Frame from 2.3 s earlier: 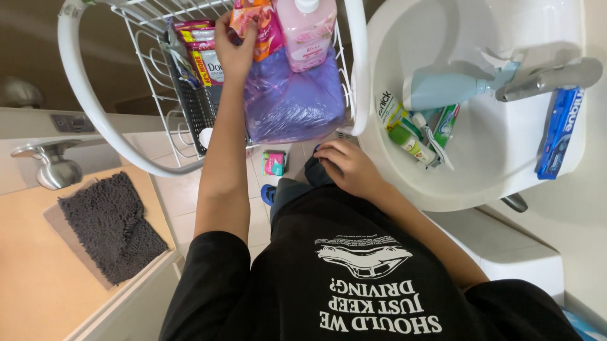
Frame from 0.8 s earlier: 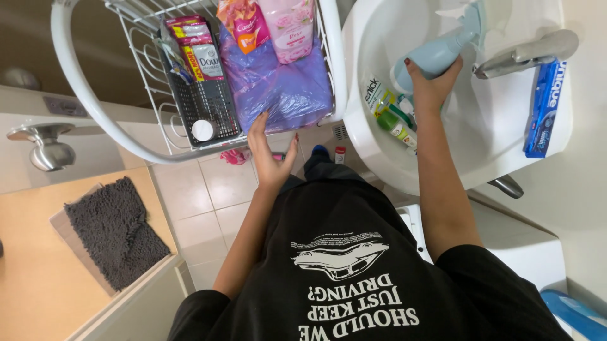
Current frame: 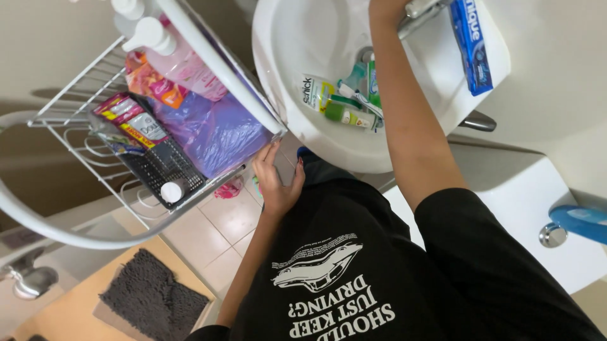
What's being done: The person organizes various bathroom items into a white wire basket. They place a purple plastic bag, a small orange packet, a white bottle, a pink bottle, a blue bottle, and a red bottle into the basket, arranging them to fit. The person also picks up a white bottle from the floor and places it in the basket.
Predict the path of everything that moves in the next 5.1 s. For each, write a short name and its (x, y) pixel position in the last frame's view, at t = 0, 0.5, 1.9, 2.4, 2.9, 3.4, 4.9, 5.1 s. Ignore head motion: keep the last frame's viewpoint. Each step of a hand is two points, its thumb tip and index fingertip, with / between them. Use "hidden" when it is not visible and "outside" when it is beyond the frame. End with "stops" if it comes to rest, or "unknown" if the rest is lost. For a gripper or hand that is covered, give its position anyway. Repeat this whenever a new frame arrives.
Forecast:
blue pump bottle: (581, 222) (581, 222) (600, 238) (517, 239) (404, 198) (247, 207) (231, 105) (234, 97)
left hand: (299, 162)/(276, 143) (308, 163)/(292, 143) (503, 234)/(508, 235) (482, 228)/(548, 208) (374, 214)/(392, 172) (260, 218)/(240, 186) (250, 121)/(226, 105) (250, 117)/(225, 101)

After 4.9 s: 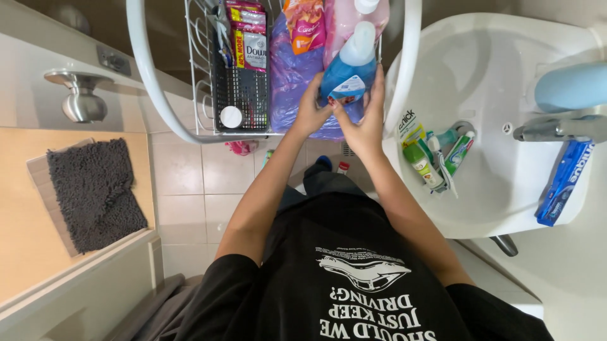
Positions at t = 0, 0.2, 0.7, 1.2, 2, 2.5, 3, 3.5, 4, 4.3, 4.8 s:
orange and pink packet: (304, 25) (304, 25) (304, 25) (304, 17) (227, 84) (246, 80) (244, 75) (235, 73) stops
blue pump bottle: (346, 78) (349, 73) (321, 82) (317, 80) (291, 5) (293, 8) (289, 10) (294, 22) (296, 1) (294, 3) outside
left hand: (340, 101)/(332, 73) (339, 97)/(332, 70) (318, 102)/(314, 66) (305, 41)/(300, 12) (231, 95)/(219, 83) (251, 89)/(243, 77) (249, 86)/(229, 67) (265, 44)/(252, 21) (316, 11)/outside (315, 4)/outside (315, 1)/outside
right hand: (334, 103)/(379, 65) (338, 96)/(381, 63) (317, 92)/(346, 67) (311, 90)/(335, 59) (283, 15)/outside (291, 19)/outside (286, 18)/outside (289, 30)/(304, 11) (287, 87)/(315, 50) (298, 120)/(314, 83) (303, 113)/(311, 83)

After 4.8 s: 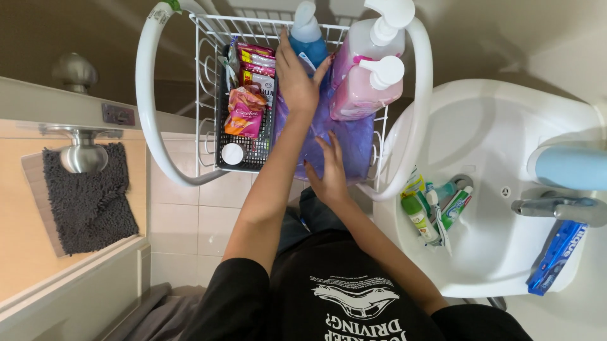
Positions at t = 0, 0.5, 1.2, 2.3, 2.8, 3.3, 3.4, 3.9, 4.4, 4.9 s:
blue pump bottle: (307, 49) (304, 62) stops
left hand: (330, 58)/(281, 30) (320, 117)/(283, 83) (317, 153)/(304, 125) (318, 87)/(279, 55) (325, 119)/(292, 99) (312, 133)/(287, 105) (309, 151)/(287, 118) (271, 255)/(283, 238) (270, 320)/(265, 312) outside
right hand: (308, 163)/(319, 137) (315, 170)/(327, 145) (312, 165)/(321, 137) (337, 120)/(394, 112) (336, 110)/(391, 108) (330, 132)/(388, 125) (326, 142)/(383, 136) (279, 250)/(289, 242) outside/(281, 334) outside

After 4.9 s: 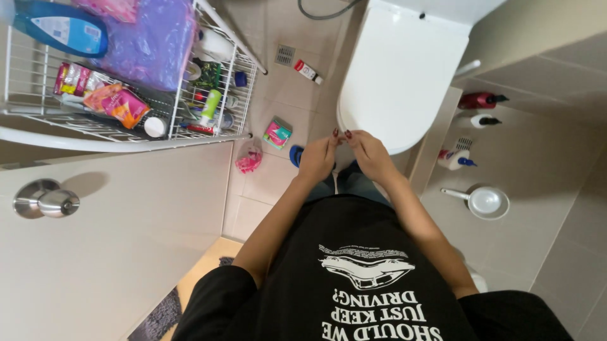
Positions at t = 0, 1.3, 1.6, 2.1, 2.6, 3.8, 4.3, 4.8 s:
white bottle with blue pump: (452, 159) (452, 159) (452, 159) (452, 159) (455, 152) (453, 150) (458, 151) (477, 155)
white bottle with black pump: (479, 120) (479, 120) (479, 120) (479, 120) (480, 113) (463, 112) (464, 119) (471, 136)
red pump bottle: (476, 100) (476, 100) (476, 100) (476, 100) (476, 100) (475, 100) (477, 104) (486, 122)
left hand: (335, 136)/(341, 140) (471, 150)/(482, 139) (488, 133)/(498, 124) (481, 127)/(497, 110) (489, 111)/(484, 110) (485, 101)/(480, 95) (484, 112)/(475, 107) (491, 128)/(480, 123)
right hand: (351, 136)/(343, 137) (467, 175)/(477, 170) (456, 166)/(471, 165) (461, 149)/(481, 154) (465, 153)/(473, 153) (460, 152)/(469, 150) (465, 152)/(472, 151) (484, 158)/(486, 157)

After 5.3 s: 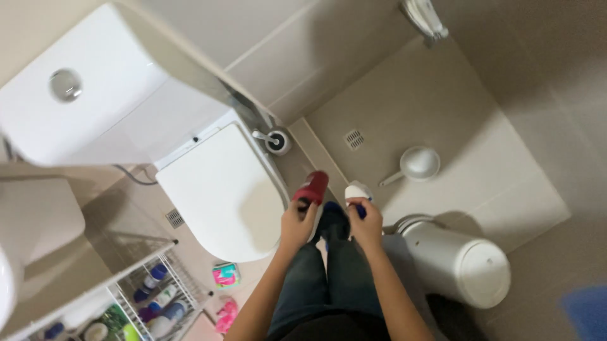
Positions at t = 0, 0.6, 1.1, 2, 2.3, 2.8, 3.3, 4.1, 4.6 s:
white bottle with blue pump: (358, 194) (106, 283) outside outside outside outside stops
white bottle with black pump: (315, 223) outside outside (143, 325) (130, 317) (119, 310) (85, 321) outside outside
red pump bottle: (311, 189) (138, 324) (187, 335) (153, 315) (142, 304) (134, 299) (110, 309) (103, 328) (146, 318)
left hand: (314, 205)/(305, 205) (144, 333)/(153, 335) (185, 339)/(197, 340) (144, 322)/(162, 319) (132, 313)/(150, 310) (121, 305)/(138, 302) (98, 313)/(109, 309) outside (135, 327)/(138, 319)
right hand: (351, 205)/(350, 202) (107, 300)/(95, 296) outside outside outside outside (126, 304)/(103, 304) (65, 336)/(34, 327) outside

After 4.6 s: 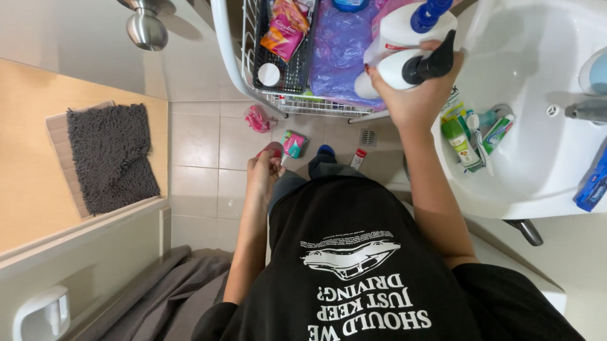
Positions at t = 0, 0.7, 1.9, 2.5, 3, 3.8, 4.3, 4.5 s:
red pump bottle: (271, 152) (269, 155) (281, 157) (279, 162) (280, 159) (294, 154) (290, 99) (301, 61)
left hand: (270, 150)/(276, 155) (268, 159)/(274, 163) (283, 162)/(287, 166) (282, 163)/(287, 170) (282, 161)/(286, 167) (293, 156)/(286, 157) (329, 119)/(318, 116) (357, 80)/(336, 82)
right hand: (369, 73)/(423, 47) (380, 62)/(448, 42) (417, 6)/outside outside (456, 14)/outside (327, 124)/(310, 85) (292, 132)/(303, 90) (301, 110)/(320, 56)

